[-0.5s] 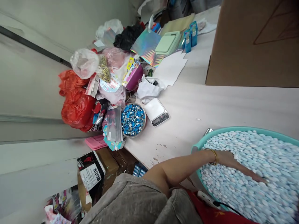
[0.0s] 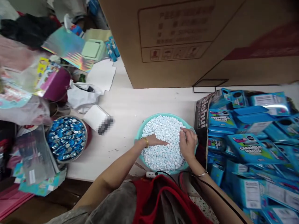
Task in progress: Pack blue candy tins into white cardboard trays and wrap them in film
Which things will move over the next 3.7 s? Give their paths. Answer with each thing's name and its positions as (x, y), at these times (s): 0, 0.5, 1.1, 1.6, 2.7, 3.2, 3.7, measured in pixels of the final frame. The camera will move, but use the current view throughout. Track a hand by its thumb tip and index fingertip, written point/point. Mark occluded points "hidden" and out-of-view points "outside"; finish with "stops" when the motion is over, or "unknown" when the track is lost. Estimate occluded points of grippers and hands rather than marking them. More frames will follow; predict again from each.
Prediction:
cardboard box of blue tins: (248, 152) (248, 152) (248, 152) (248, 152) (248, 152) (248, 152) (284, 185)
right hand: (181, 132)/(179, 130) (181, 133)/(180, 129) (188, 134)/(185, 128) (177, 139)/(174, 131) outside (267, 197)/outside outside

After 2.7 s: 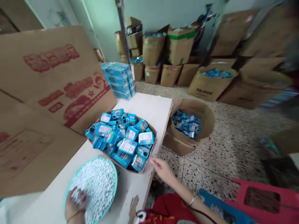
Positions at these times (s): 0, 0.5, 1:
cardboard box of blue tins: (122, 140) (122, 140) (126, 145)
left hand: (76, 190)/(76, 190) (73, 198)/(72, 196) (77, 192)/(79, 192)
right hand: (151, 161)/(147, 161) (145, 147)/(139, 134) (149, 146)/(153, 134)

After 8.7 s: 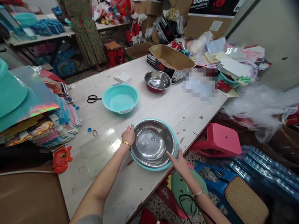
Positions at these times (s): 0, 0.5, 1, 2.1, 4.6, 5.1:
large steel bowl: (152, 143) (119, 116) (59, 129) (98, 191) hidden hidden
empty teal basin: (174, 146) (154, 146) (151, 143) (155, 143) hidden hidden
left hand: (134, 134)/(132, 127) (100, 114)/(97, 107) (49, 148)/(39, 151) (124, 168)/(123, 164) unknown
right hand: (170, 154)/(177, 150) (173, 149)/(171, 152) (172, 148)/(178, 147) (177, 142)/(179, 137) unknown

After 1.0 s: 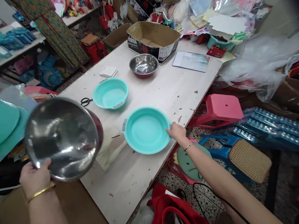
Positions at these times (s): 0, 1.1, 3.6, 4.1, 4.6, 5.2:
large steel bowl: (63, 138) (111, 179) hidden hidden hidden hidden
left hand: (53, 156)/(45, 160) (125, 157)/(124, 154) unknown
right hand: (167, 129)/(173, 127) (168, 123)/(170, 118) unknown

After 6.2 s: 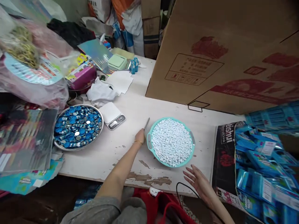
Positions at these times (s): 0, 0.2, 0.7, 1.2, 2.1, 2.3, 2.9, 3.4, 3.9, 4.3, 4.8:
teal basin of white candies: (171, 142) (171, 142) (171, 138) (177, 140) (186, 142) stops
narrow metal scoop: (146, 124) (142, 127) (150, 151) (159, 151) (172, 123) (178, 123) (153, 133) (150, 135) (155, 145) (158, 153) (167, 143)
blue candy tin: hidden hidden (249, 176) (249, 176) (249, 176) (249, 176) (250, 168) (266, 172) (226, 161) (199, 151) (188, 146)
left hand: (144, 134)/(145, 132) (139, 134)/(139, 132) (156, 160)/(149, 165) (168, 158)/(160, 153) (174, 132)/(172, 130) (178, 133)/(176, 132) (157, 140)/(153, 146) (158, 141)/(156, 141) (157, 153)/(154, 151) (156, 159)/(153, 155) (169, 146)/(168, 144)
right hand: (192, 166)/(191, 166) (193, 160)/(192, 161) (187, 152)/(201, 143) (179, 165)/(190, 146) (178, 142)/(179, 131) (183, 143)/(182, 131) (259, 173)/(259, 166) (275, 177)/outside (256, 169)/(236, 157) (216, 150)/(209, 147) (202, 142)/(195, 140)

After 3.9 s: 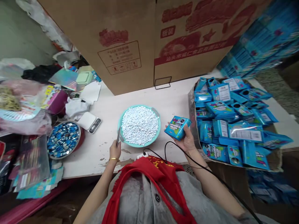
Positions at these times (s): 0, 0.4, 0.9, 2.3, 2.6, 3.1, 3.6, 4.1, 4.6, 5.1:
narrow metal scoop: (118, 136) (122, 141) (132, 130) (135, 122) (137, 122) (130, 130) (131, 129) (133, 123) (123, 119) (132, 130)
blue candy tin: (178, 127) (160, 127) (150, 126) (146, 124) (146, 124) (151, 125) (154, 122) (144, 124) (150, 120) (151, 122)
left hand: (121, 141)/(120, 141) (119, 146)/(118, 144) (134, 132)/(134, 131) (131, 124)/(132, 120) (130, 123)/(129, 124) (130, 133)/(130, 131) (130, 130)/(129, 128) (129, 126)/(129, 123) (117, 124)/(115, 124) (134, 131)/(134, 129)
right hand: (181, 124)/(174, 120) (159, 121)/(159, 121) (148, 119)/(148, 119) (149, 126)/(144, 119) (149, 127)/(144, 120) (148, 119)/(148, 119) (151, 123)/(153, 118) (145, 126)/(143, 120) (148, 121)/(150, 116) (148, 117)/(149, 115)

